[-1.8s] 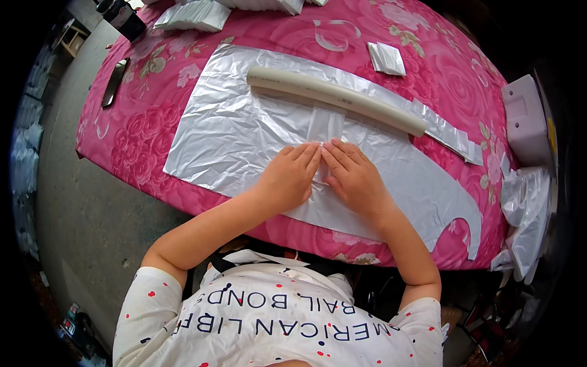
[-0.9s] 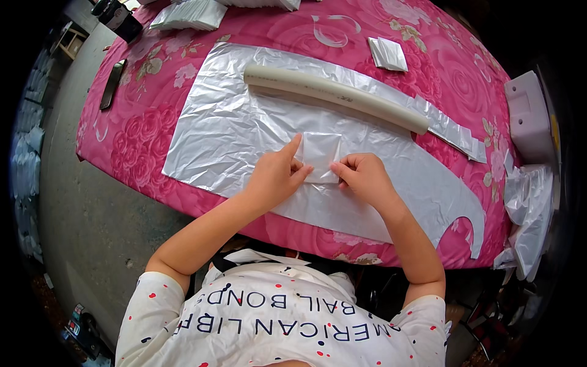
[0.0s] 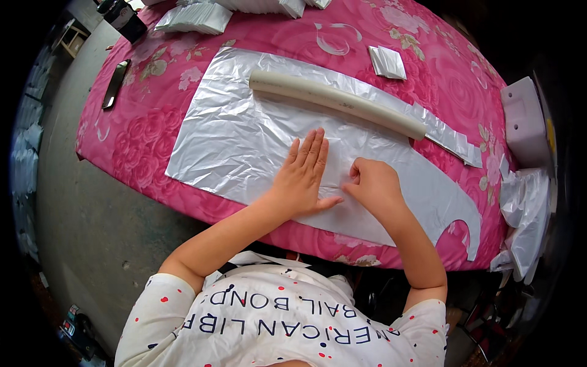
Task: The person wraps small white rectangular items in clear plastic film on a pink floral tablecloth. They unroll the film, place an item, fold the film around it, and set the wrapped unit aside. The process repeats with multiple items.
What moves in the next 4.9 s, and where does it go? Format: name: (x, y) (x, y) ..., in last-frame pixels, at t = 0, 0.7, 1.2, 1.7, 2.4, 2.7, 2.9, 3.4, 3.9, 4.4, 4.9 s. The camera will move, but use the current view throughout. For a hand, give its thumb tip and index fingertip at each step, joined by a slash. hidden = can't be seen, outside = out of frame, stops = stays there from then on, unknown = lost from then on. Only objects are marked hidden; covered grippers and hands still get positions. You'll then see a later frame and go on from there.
off-white plastic pipe: (339, 99) (339, 99) (339, 99) (341, 104) (383, 187) (392, 190) (392, 189) (399, 193) (401, 193) (403, 193) (389, 191)
folded white plastic packet: (326, 163) (363, 104) (383, 71) (409, 71) stops
thin white plastic apron sheet: (288, 139) (288, 139) (288, 139) (288, 139) (288, 139) (288, 139) (288, 139) (288, 139) (350, 155) (366, 161) (322, 150)
left hand: (338, 196)/(326, 140) (240, 243)/(245, 244) (265, 255)/(274, 245) (271, 238)/(282, 232) (362, 231)/(380, 191) (372, 231)/(388, 190) (371, 231)/(388, 192) (377, 232)/(398, 194) unknown
right hand: (344, 183)/(351, 172) (228, 241)/(220, 217) (395, 73)/(391, 72) (374, 122)/(381, 98) (380, 217)/(391, 195) (402, 149)/(414, 134) (409, 137)/(422, 130) (402, 206)/(417, 184) (470, 236)/(473, 233) (373, 238)/(383, 231) (353, 263)/(369, 258)

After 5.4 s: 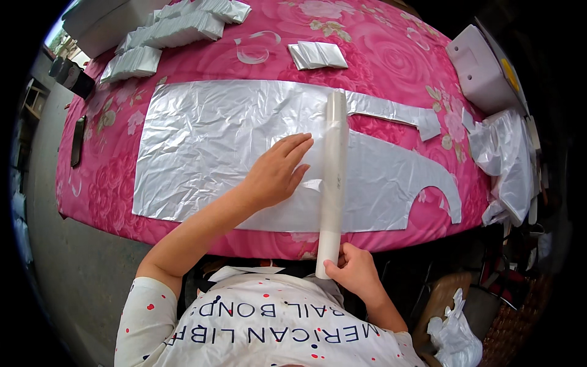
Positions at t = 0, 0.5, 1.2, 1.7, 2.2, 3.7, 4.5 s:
off-white plastic pipe: (335, 182) (339, 183) (339, 182) (339, 182) (339, 182) (169, 172) (208, 146)
thin white plastic apron sheet: (261, 154) (270, 156) (270, 155) (270, 153) (264, 147) (178, 160) (218, 127)
left hand: (302, 167)/(312, 142) (322, 203)/(325, 167) (322, 203)/(324, 167) (322, 204)/(324, 167) (326, 198)/(330, 166) (142, 228)/(144, 217) (197, 215)/(223, 204)
right hand: (325, 264)/(337, 258) (330, 239)/(341, 233) (421, 105)/(417, 97) (411, 83)/(408, 69) (205, 176)/(195, 153) (182, 188)/(168, 159) (193, 124)/(209, 115)

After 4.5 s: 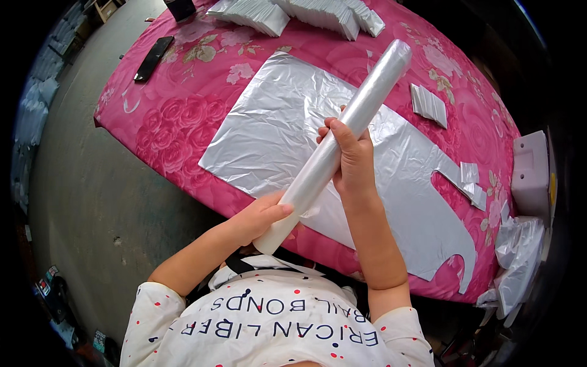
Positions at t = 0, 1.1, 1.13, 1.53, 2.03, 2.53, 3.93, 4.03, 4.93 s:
off-white plastic pipe: (338, 145) (302, 217) (301, 217) (277, 237) (343, 261) (374, 232) (451, 169) (444, 171) (402, 144)
thin white plastic apron sheet: (347, 130) (322, 199) (321, 199) (372, 190) (409, 207) (397, 191) (394, 196) (394, 195) (378, 211)
left hand: (294, 204)/(304, 198) (258, 250)/(273, 255) (258, 250)/(273, 256) (229, 269)/(243, 271) (263, 250)/(278, 232) (304, 205)/(326, 187) (338, 275)/(374, 251) (345, 267)/(379, 240) (330, 271)/(355, 262)
right hand: (335, 118)/(339, 113) (373, 160)/(373, 164) (374, 160)/(374, 164) (432, 157)/(431, 163) (431, 147)/(429, 151) (429, 145)/(427, 148) (447, 214)/(460, 194) (445, 218)/(458, 197) (407, 207)/(400, 185)

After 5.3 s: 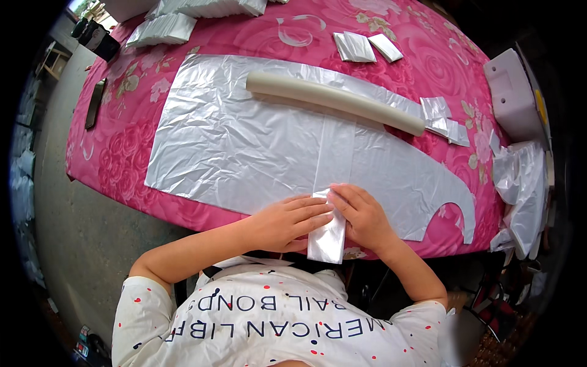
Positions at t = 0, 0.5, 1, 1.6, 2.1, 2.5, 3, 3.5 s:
thin white plastic apron sheet: (331, 188) (341, 156) (338, 151) (340, 154) (330, 171) (329, 162) stops
left hand: (307, 241)/(328, 219) (323, 187)/(319, 155) (328, 213)/(331, 174) (316, 190)/(330, 175) (314, 205)/(326, 178) (315, 171)/(296, 134) (341, 200)/(336, 151) (339, 199)/(329, 145)
right hand: (345, 215)/(332, 196) (348, 177)/(347, 182) (344, 178)/(349, 170) (357, 177)/(342, 160) (348, 190)/(344, 184) (341, 163)/(344, 176) (340, 161)/(345, 176) (353, 180)/(361, 162)

